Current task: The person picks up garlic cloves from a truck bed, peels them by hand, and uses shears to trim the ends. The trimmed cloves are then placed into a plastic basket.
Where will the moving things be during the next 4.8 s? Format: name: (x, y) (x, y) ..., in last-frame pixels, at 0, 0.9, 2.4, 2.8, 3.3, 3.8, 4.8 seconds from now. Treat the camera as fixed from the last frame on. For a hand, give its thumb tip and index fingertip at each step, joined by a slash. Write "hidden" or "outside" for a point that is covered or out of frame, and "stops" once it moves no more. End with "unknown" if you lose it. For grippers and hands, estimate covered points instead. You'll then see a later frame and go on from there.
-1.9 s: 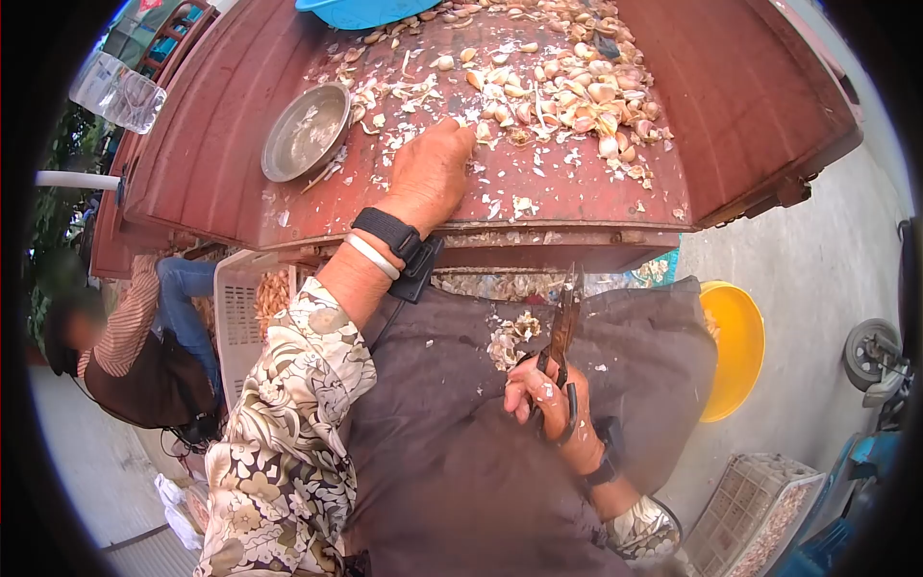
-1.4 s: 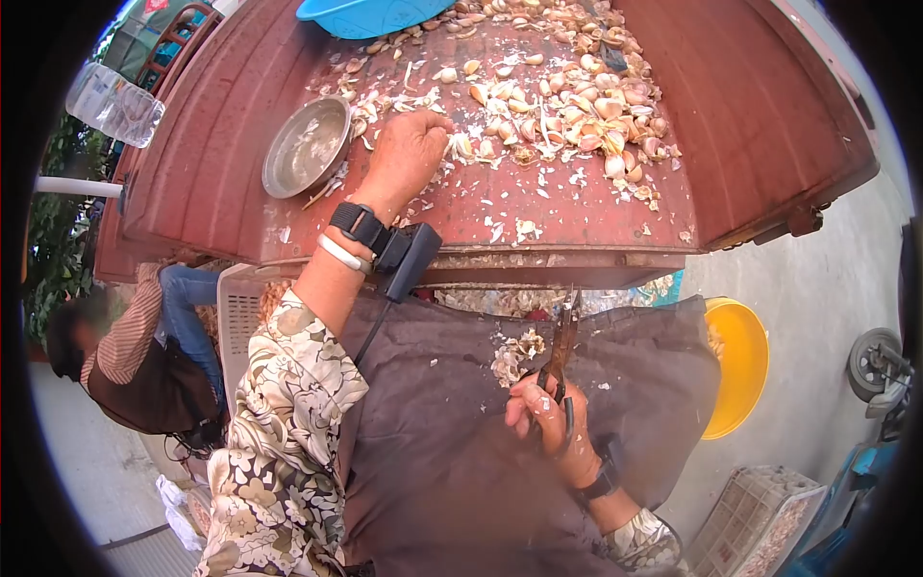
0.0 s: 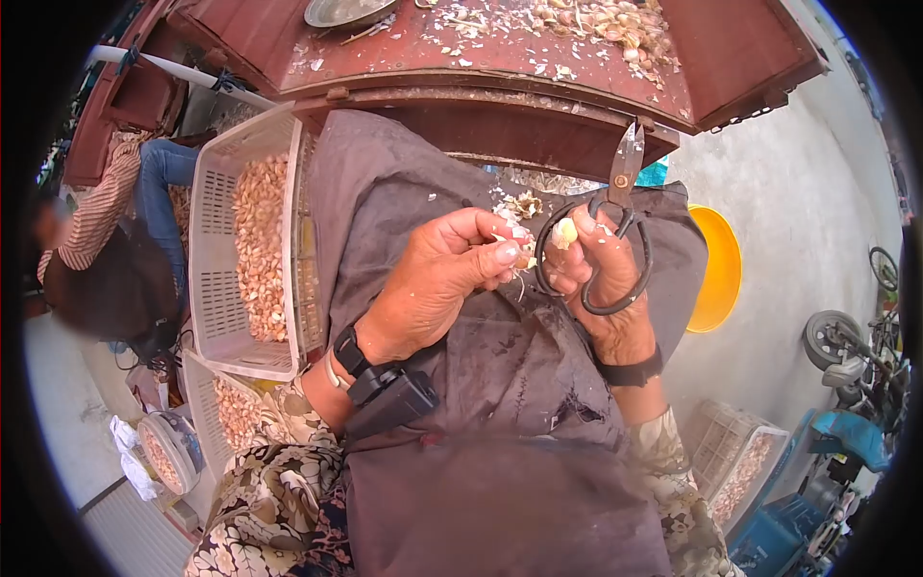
dark metal shears: (614, 209) (538, 298) (527, 288) (524, 285) (549, 274) (569, 246) (511, 278)
garlic clove: (564, 232) (456, 245) (459, 203) (459, 204) (461, 202) (242, 259) hidden
garlic clove: (524, 260) hidden hidden hidden hidden hidden (434, 204)
left hand: (507, 252)/(517, 237) (484, 253)/(486, 237) (438, 208)/(453, 201) (439, 209)/(452, 203) (435, 206)/(449, 203) (228, 250)/(231, 244) (426, 217)/(427, 206)
right hand: (586, 216)/(580, 233) (523, 323)/(574, 290) (508, 318)/(557, 288) (507, 314)/(558, 283) (522, 304)/(549, 309) (547, 266)/(546, 282) (486, 311)/(532, 292)

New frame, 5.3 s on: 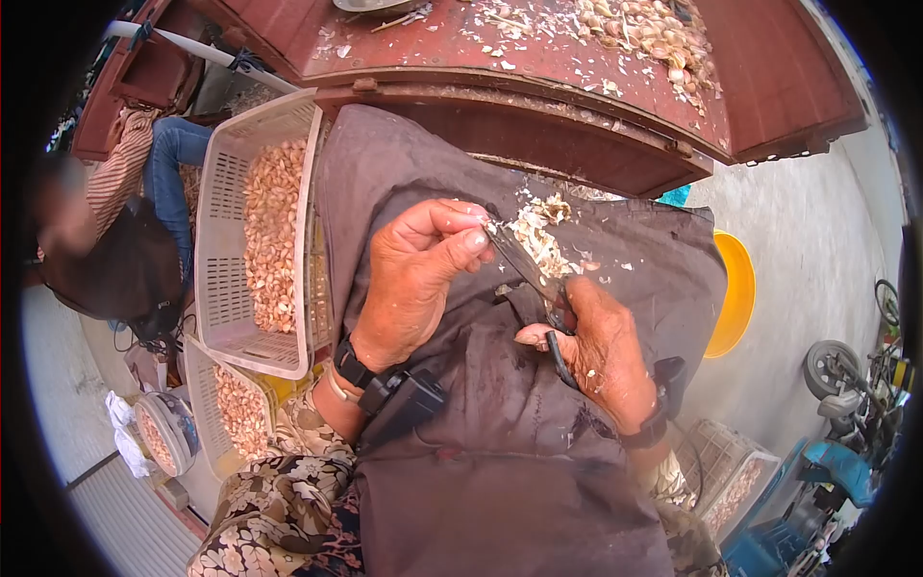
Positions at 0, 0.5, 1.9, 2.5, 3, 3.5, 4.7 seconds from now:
dark metal shears: (548, 303) (551, 309) (605, 236) (604, 229) (589, 231) (589, 241) (629, 202)
left hand: (477, 237)/(477, 223) (481, 237)/(483, 225) (396, 46)/(394, 45) outside outside outside (617, 80)/(614, 63)
right hand: (520, 337)/(566, 296) (529, 343)/(572, 332) (594, 261)/(590, 273) (592, 251)/(590, 258) (578, 243)/(584, 253) (580, 251)/(584, 263) (603, 219)/(629, 235)

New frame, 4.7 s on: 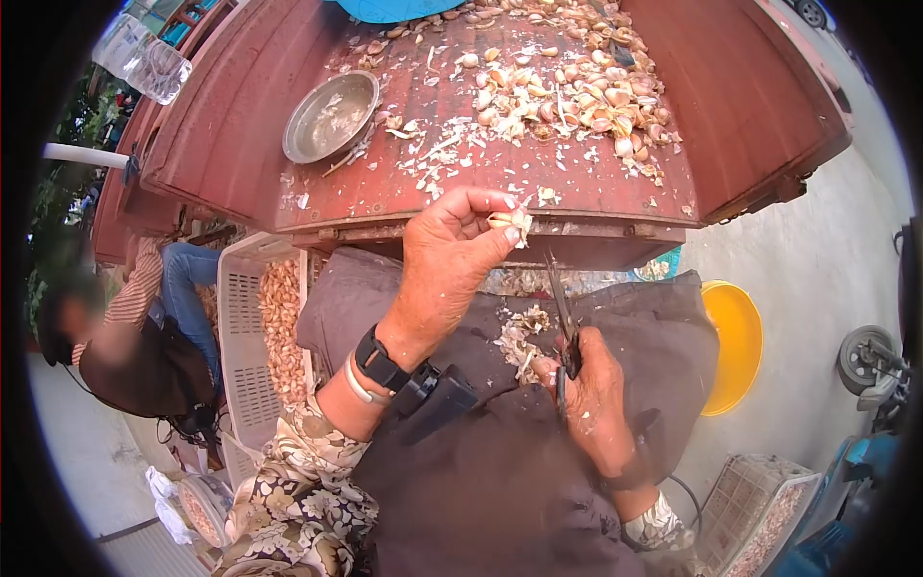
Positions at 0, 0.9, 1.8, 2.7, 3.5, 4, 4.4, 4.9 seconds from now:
dark metal shears: (565, 332) (522, 395) (547, 379) (570, 335) (525, 414) (575, 387) (558, 375) (555, 363)
garlic clove: (511, 224) (452, 337) (266, 337) hidden hidden hidden hidden hidden
garlic clove: hidden hidden hidden (476, 109) (458, 369) (432, 383) (270, 349) hidden
left hand: (514, 230)/(511, 207) (456, 348)/(455, 312) (264, 341)/(261, 325) (480, 113)/(483, 102) (462, 387)/(485, 357) (433, 393)/(445, 365) (277, 349)/(273, 343) (392, 180)/(397, 164)
right hand: (531, 363)/(572, 360) (489, 424)/(540, 416) (538, 398)/(523, 416) (549, 365)/(547, 363) (499, 452)/(551, 437) (549, 408)/(538, 415) (538, 400)/(532, 408) (535, 399)/(532, 388)

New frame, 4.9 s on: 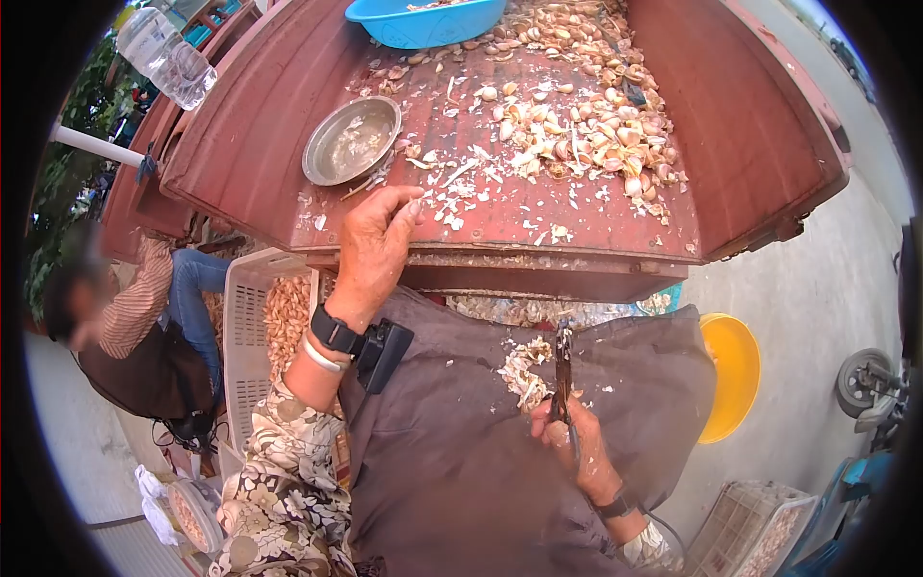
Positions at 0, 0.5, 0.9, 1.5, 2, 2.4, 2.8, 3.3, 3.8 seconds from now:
dark metal shears: (562, 392) (586, 374) (570, 391) (567, 425) (607, 389) (616, 396) (581, 411) (750, 438) (736, 396)
garlic clove: hidden (503, 151) (539, 344) (520, 380) (555, 414) (555, 417) (560, 425) hidden hidden
left hand: (415, 211)/(420, 196) (502, 149)/(503, 142) (525, 338)/(545, 328) (504, 373)/(528, 363) (537, 407)/(552, 395) (543, 406)/(533, 414) (543, 423)/(547, 419) (498, 405)/(485, 403) (526, 169)/(519, 156)
right hand: (542, 426)/(539, 416) (572, 394)/(564, 394) (539, 419)/(586, 410) (545, 458)/(567, 456) (550, 420)/(557, 401) (556, 423)/(562, 412) (552, 432)/(566, 422) (715, 439)/(710, 438) (704, 402)/(708, 402)

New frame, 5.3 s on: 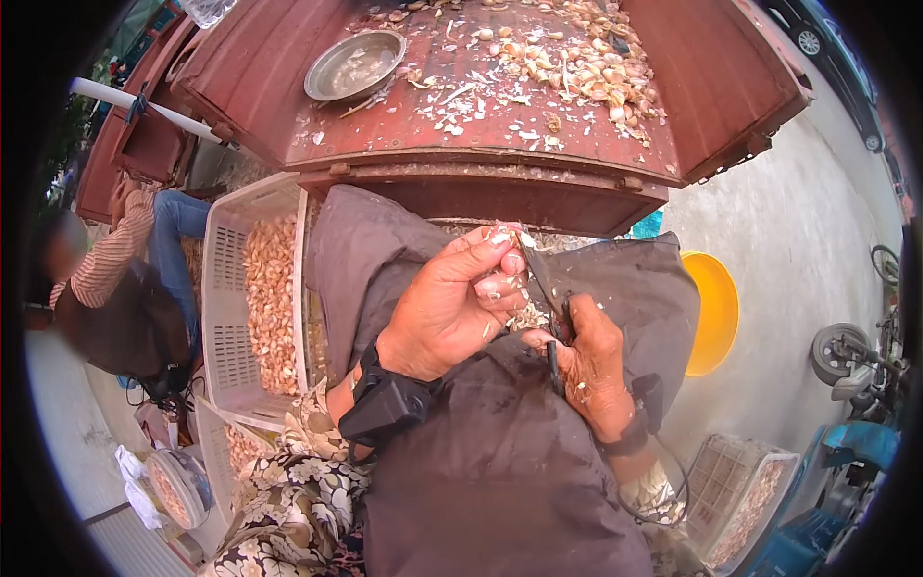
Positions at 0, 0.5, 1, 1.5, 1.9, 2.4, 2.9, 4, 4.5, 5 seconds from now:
dark metal shears: (549, 310) (597, 299) (525, 318) (494, 334) (496, 319) (515, 319) (516, 323) (556, 285) (563, 271) (586, 275)
garlic clove: (512, 238) (251, 249) hidden hidden hidden hidden hidden hidden hidden hidden
garlic clove: hidden hidden hidden hidden hidden hidden hidden hidden (495, 59) (506, 100)
left hand: (499, 237)/(512, 231) (242, 255)/(246, 243) (325, 271)/(315, 208) (377, 240)/(407, 204) (418, 237)/(440, 207) (442, 264)/(464, 246) (453, 279)/(458, 265) (443, 94)/(456, 83) (492, 61)/(491, 54) (502, 103)/(508, 91)
right hand: (520, 336)/(563, 319) (600, 312)/(562, 329) (502, 345)/(512, 341) (465, 373)/(514, 354) (473, 358)/(525, 338) (485, 355)/(538, 336) (493, 361)/(542, 335) (545, 315)/(537, 316) (554, 289)/(550, 296) (554, 286)/(570, 285)

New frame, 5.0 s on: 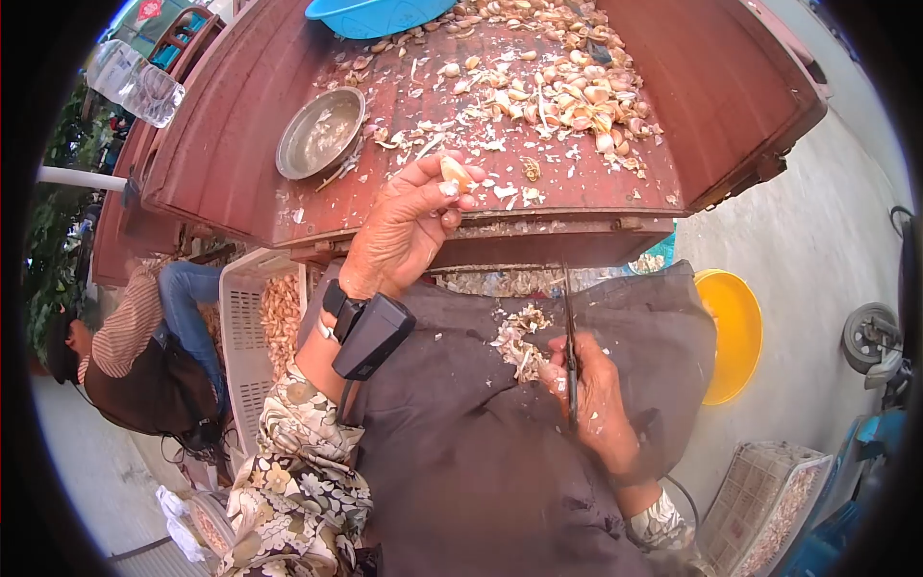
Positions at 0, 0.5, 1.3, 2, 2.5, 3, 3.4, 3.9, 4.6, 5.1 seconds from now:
dark metal shears: (571, 351) (545, 372) (567, 362) (565, 329) (567, 322) (552, 372) (555, 387) (571, 390) (550, 394) (622, 351)
garlic clove: (456, 175) (490, 295) (336, 298) hidden hidden hidden hidden hidden hidden hidden
plump pale garlic clove: (448, 69) (448, 69) (448, 69) (448, 69) (454, 106) (511, 301) (512, 312) (486, 302) (487, 339) hidden
left hand: (449, 182)/(458, 160) (489, 309)/(487, 274) (330, 309)/(333, 271) (436, 77)/(445, 64) (455, 102)/(454, 94) (499, 312)/(503, 280) (510, 331)/(507, 294) (490, 321)/(487, 281) (493, 357)/(497, 329) (269, 336)/(266, 304)
right hand: (533, 371)/(557, 360) (509, 401)/(554, 392) (567, 369)/(533, 396) (551, 350)/(540, 363) (553, 339)/(546, 353) (518, 401)/(567, 388) (530, 417)/(550, 417) (534, 419)/(563, 396) (523, 431)/(576, 416) (621, 361)/(586, 376)

